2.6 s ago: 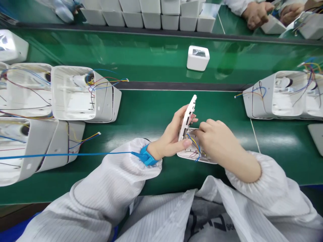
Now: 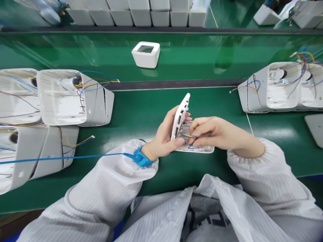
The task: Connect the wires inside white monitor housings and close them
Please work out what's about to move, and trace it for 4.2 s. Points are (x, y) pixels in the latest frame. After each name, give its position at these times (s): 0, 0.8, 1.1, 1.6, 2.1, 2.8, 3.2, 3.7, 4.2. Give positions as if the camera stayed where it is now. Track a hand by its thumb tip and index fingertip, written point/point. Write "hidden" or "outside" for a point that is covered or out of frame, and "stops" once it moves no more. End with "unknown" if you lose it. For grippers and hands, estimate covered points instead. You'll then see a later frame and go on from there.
white monitor front cover with screen: (181, 118) (202, 130) (200, 138) (195, 132) (183, 135) (185, 135) (181, 127) (177, 121) (173, 126)
white monitor base housing: (195, 141) (195, 141) (198, 144) (196, 136) (185, 119) (184, 120) (181, 110) (176, 112) (172, 117)
left hand: (181, 144)/(184, 111) (190, 151)/(199, 118) (191, 158)/(201, 126) (194, 146)/(196, 118) (186, 123)/(185, 123) (186, 123)/(186, 123) (180, 115)/(181, 116) (183, 122)/(169, 94) (190, 127)/(173, 107)
right hand: (189, 146)/(189, 149) (199, 126)/(195, 129) (202, 109)/(198, 108) (193, 107)/(193, 101) (194, 112)/(191, 107) (195, 111)/(193, 106) (195, 109)/(193, 99) (188, 121)/(190, 106) (186, 122)/(184, 110)

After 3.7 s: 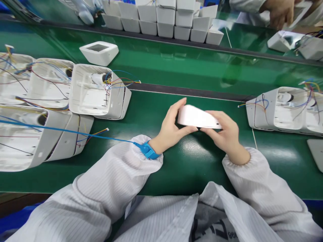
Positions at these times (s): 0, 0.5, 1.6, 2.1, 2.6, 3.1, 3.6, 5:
white monitor front cover with screen: (199, 126) (196, 129) (243, 57) stops
white monitor base housing: (198, 117) (195, 121) (244, 67) stops
left hand: (197, 128)/(186, 100) (202, 133)/(187, 113) (196, 131)/(195, 126) stops
right hand: (201, 128)/(203, 114) (199, 128)/(197, 117) (210, 97)/(208, 91) (198, 107)/(192, 107) (196, 109)/(190, 109) stops

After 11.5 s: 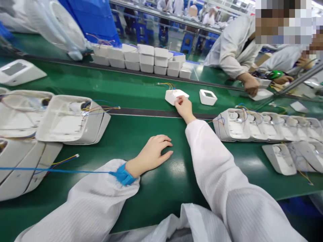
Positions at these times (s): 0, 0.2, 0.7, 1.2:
open white housing with colored wires: (176, 97) (175, 102) (198, 125) (217, 130)
right hand: (176, 103)/(176, 99) (173, 109)/(174, 106) (182, 135)/(182, 132) (178, 147)/(176, 139)

